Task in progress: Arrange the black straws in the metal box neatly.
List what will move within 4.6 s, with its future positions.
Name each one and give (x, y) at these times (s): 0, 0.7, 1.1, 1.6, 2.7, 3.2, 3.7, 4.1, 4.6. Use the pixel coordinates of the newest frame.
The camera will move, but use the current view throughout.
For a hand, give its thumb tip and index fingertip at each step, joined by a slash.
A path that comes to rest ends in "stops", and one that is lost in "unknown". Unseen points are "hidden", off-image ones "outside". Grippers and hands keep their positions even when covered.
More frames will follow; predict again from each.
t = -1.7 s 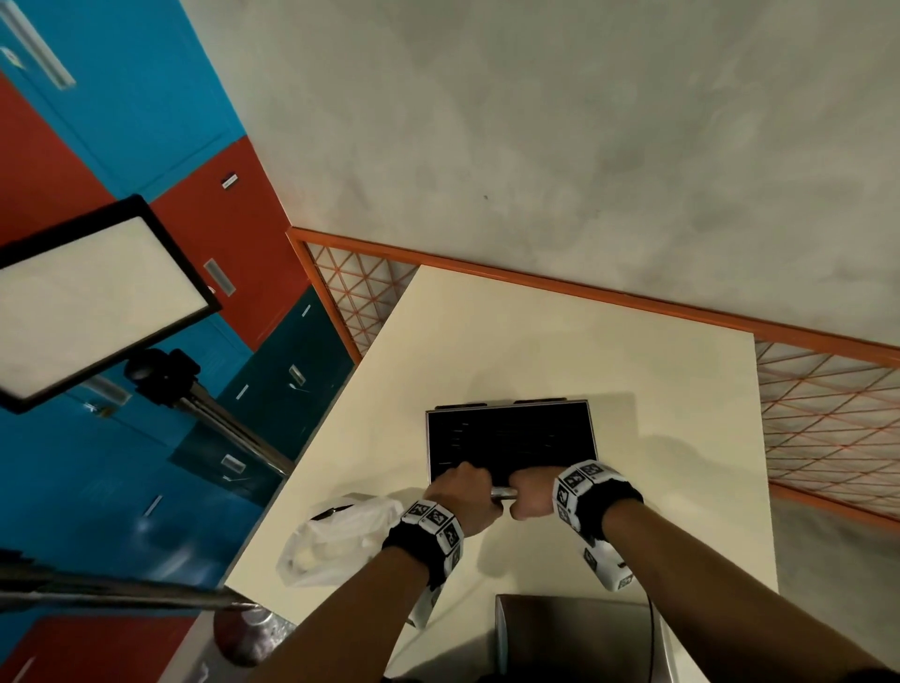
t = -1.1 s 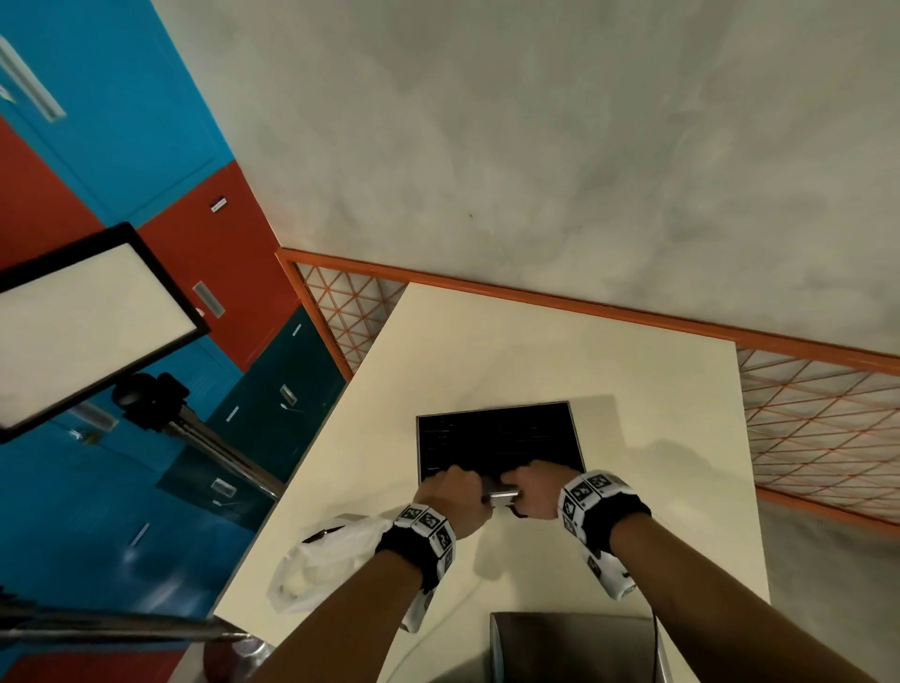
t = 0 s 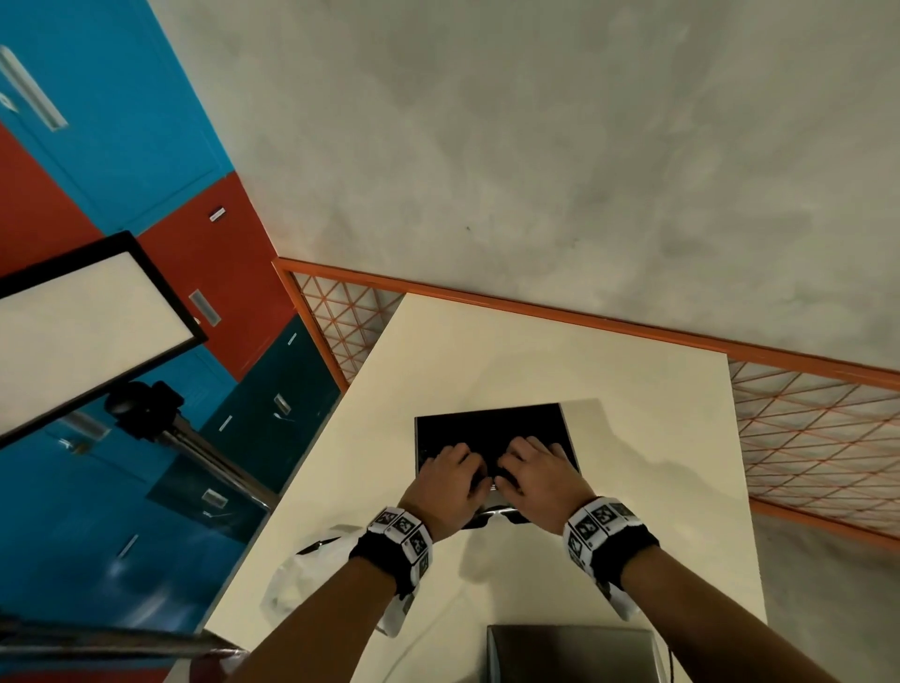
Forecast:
metal box of black straws: (494, 456) (493, 462) (499, 450) (473, 456) (493, 475) stops
left hand: (490, 479)/(477, 476) (426, 447)/(410, 441) (419, 454)/(414, 449) (392, 468)/(393, 468) (414, 480)/(416, 472) stops
right hand: (498, 480)/(503, 472) (559, 448)/(569, 451) (580, 449)/(582, 447) (553, 435)/(555, 433) (516, 456)/(536, 430) (527, 460)/(544, 441) (522, 460)/(538, 435) (522, 448)/(545, 440) (523, 446)/(542, 444)

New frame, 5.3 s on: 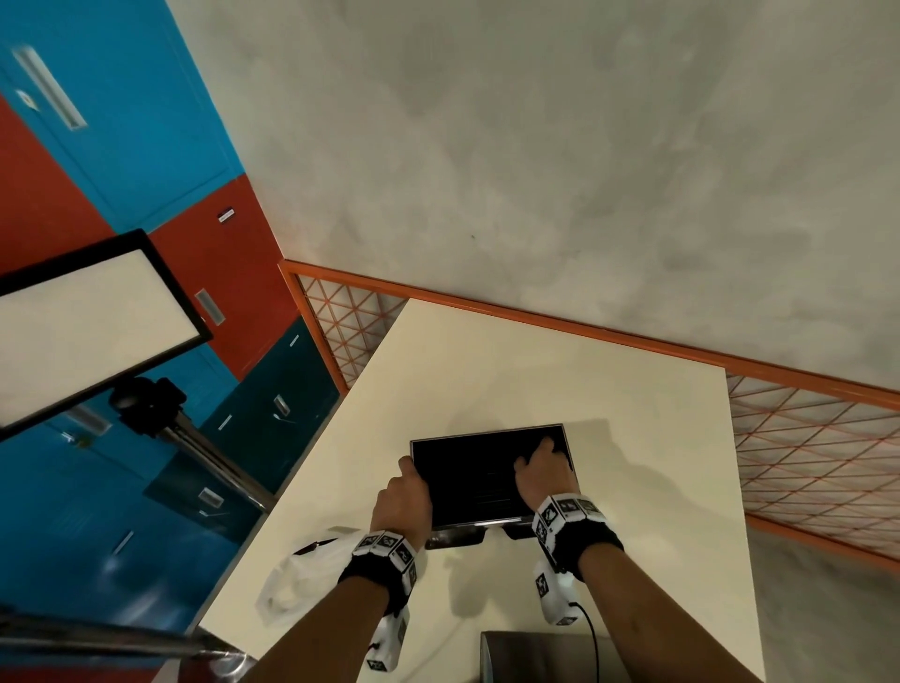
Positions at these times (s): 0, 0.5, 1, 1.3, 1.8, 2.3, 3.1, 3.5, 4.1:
metal box of black straws: (491, 482) (492, 481) (490, 482) (491, 488) (492, 490) (489, 486) (489, 443) stops
left hand: (416, 484)/(413, 474) (416, 481)/(416, 473) (415, 485)/(414, 475) (419, 490)/(417, 483) (419, 492)/(418, 485) (416, 488)/(417, 479) (410, 464)/(410, 457) stops
right hand: (522, 457)/(545, 448) (520, 460)/(550, 448) (519, 459)/(548, 456) (527, 456)/(553, 463) (528, 456)/(557, 451) (522, 456)/(549, 447) (501, 469)/(517, 455) (469, 471)/(456, 453) (498, 451)/(498, 436)

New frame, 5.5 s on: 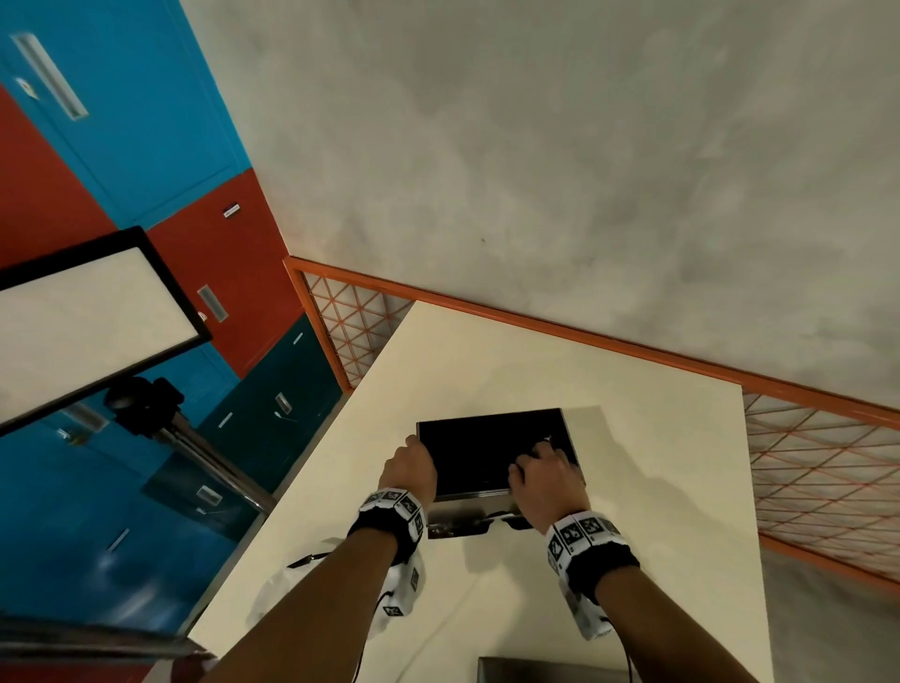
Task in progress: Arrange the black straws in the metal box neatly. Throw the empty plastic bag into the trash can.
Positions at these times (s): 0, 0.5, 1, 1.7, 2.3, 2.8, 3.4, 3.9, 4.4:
left hand: (419, 458)/(415, 451) (419, 452)/(414, 448) (420, 451)/(413, 447) (425, 463)/(414, 465) (413, 481)/(417, 485) unknown
right hand: (514, 462)/(519, 468) (466, 482)/(476, 495) (473, 468)/(479, 459) (569, 466)/(572, 458) (574, 477)/(574, 476) unknown

